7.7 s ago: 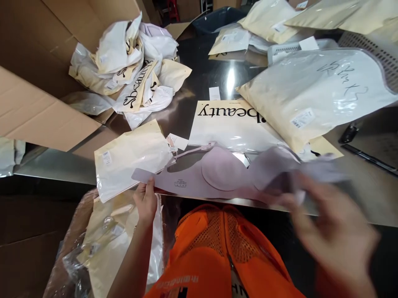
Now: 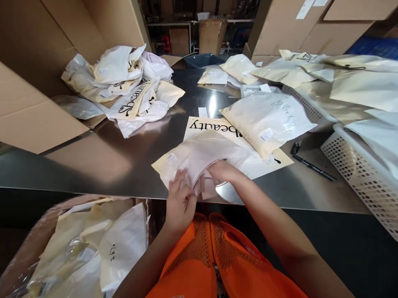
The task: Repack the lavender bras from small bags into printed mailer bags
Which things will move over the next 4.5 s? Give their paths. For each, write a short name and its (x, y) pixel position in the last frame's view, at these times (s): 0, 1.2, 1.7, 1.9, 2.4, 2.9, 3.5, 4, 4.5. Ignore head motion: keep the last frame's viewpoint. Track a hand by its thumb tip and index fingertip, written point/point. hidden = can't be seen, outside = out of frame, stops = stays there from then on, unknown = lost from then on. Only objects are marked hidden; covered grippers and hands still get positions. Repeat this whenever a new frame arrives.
cream and white printed mailer bag: (199, 157) (199, 175) (214, 175) (220, 175) (223, 165) (215, 167) (203, 168) stops
black pen: (314, 168) (314, 168) (317, 164) (317, 171) (316, 215) (334, 192) (258, 183) (266, 185) (263, 184)
left hand: (189, 192)/(190, 203) (202, 223)/(194, 235) unknown

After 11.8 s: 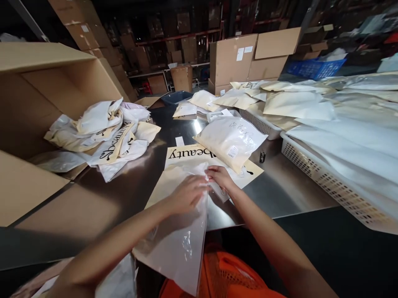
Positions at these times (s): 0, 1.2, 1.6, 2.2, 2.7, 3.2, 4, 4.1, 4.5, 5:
cream and white printed mailer bag: (177, 223) (177, 210) (181, 213) (187, 224) (171, 214) (174, 202) (179, 200) (183, 197) stops
folded lavender bra: hidden hidden hidden (190, 233) (171, 214) (169, 201) (175, 200) hidden hidden hidden
left hand: (201, 192)/(209, 190) (200, 149)/(200, 150) (201, 200)/(191, 204) (165, 209)/(171, 213) (146, 218)/(136, 228) (148, 212)/(146, 218) (155, 213)/(150, 221) (159, 215)/(152, 221) (159, 220)/(153, 223) (157, 211)/(160, 207)

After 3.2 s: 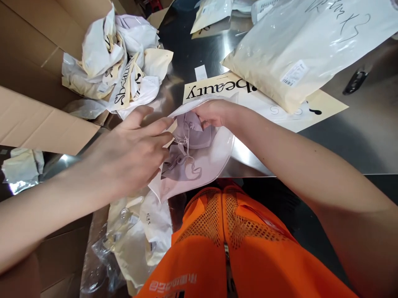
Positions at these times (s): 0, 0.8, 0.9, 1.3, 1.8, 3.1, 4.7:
cream and white printed mailer bag: (192, 149) (199, 147) (202, 143) (202, 142) (203, 144) (201, 149) (204, 149)
folded lavender bra: (188, 147) (195, 148) hidden hidden hidden (200, 144) hidden
left hand: (158, 157)/(157, 163) (166, 159)/(162, 167) (171, 162)/(164, 167) (172, 167)/(165, 169) (168, 156)/(172, 153) (172, 155)/(183, 145) (242, 87)/(236, 88)
right hand: (186, 111)/(180, 116) (195, 108)/(190, 116) unknown

